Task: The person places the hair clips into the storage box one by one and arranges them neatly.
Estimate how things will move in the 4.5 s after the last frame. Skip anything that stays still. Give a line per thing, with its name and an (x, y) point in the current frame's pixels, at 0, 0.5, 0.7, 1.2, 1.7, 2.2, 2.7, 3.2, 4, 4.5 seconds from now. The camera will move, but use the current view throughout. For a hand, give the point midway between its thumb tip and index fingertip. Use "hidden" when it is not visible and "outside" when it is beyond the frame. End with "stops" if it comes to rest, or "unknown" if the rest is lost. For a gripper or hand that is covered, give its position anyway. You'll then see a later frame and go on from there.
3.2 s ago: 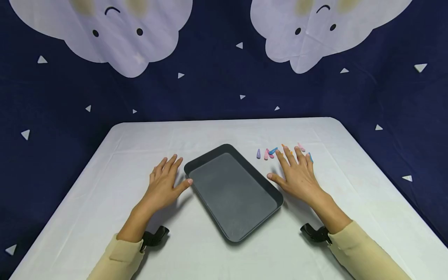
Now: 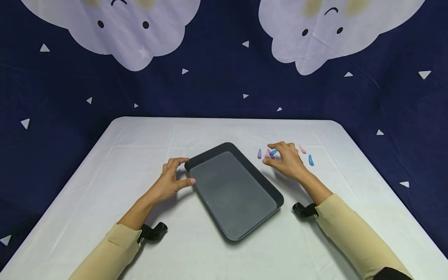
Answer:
purple hair clip: (259, 154) (259, 154) (259, 154) (259, 154) (259, 154) (259, 153) (259, 154) (258, 151) (232, 151) (214, 160)
right hand: (267, 153) (264, 152) (264, 151) (262, 151) (259, 152) (260, 152) (260, 153) (259, 149) (233, 151) (215, 161)

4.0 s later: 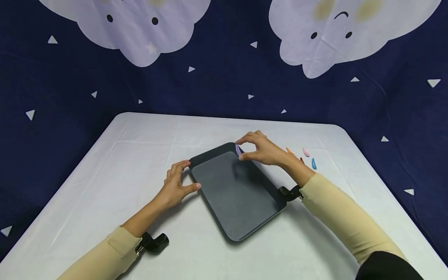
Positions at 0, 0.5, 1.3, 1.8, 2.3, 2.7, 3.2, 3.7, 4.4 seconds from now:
purple hair clip: (238, 151) (219, 160) (207, 175) (202, 182) (202, 185) stops
right hand: (238, 151) (220, 161) (206, 177) (202, 182) (200, 185) (200, 186) (200, 184) (211, 169) (242, 150)

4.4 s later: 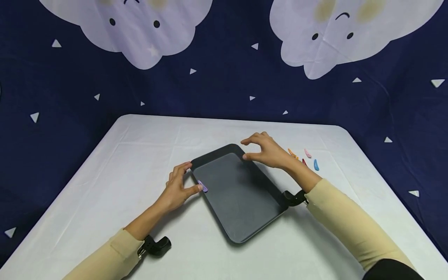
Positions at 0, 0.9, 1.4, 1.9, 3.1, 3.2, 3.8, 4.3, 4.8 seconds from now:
blue hair clip: (279, 154) (279, 154) (279, 154) (279, 154) (277, 152) (277, 151) (263, 145) (246, 146) (229, 154)
right hand: (243, 151) (276, 148) (280, 151) (282, 155) (279, 153) (278, 151) (263, 145) (246, 146) (229, 154)

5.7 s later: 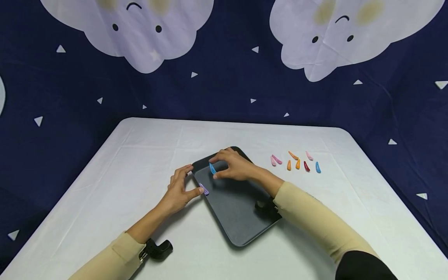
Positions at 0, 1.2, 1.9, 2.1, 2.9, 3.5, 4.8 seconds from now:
blue hair clip: (213, 169) (208, 184) stops
right hand: (212, 170) (206, 185) (206, 187) (206, 187) (206, 186) (215, 172) (268, 150)

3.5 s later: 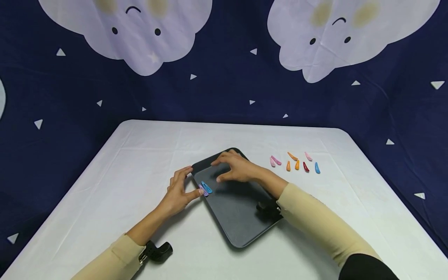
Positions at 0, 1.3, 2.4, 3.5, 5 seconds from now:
orange hair clip: (288, 166) (288, 166) (288, 166) (287, 166) (272, 153)
right hand: (214, 174) (267, 151) (288, 163) (289, 165) (272, 154)

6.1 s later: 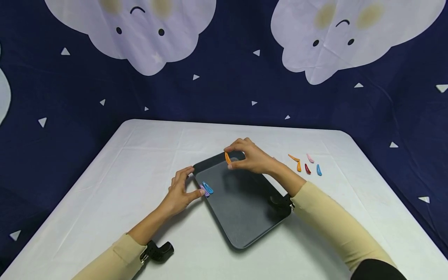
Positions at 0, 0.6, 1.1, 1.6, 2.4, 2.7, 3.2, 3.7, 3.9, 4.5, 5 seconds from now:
orange hair clip: (228, 158) (216, 168) (213, 177) (213, 183) stops
right hand: (227, 160) (214, 169) (212, 178) (211, 184) (211, 187) (211, 187) (211, 186) (213, 182) (216, 175) (240, 156) (261, 150)

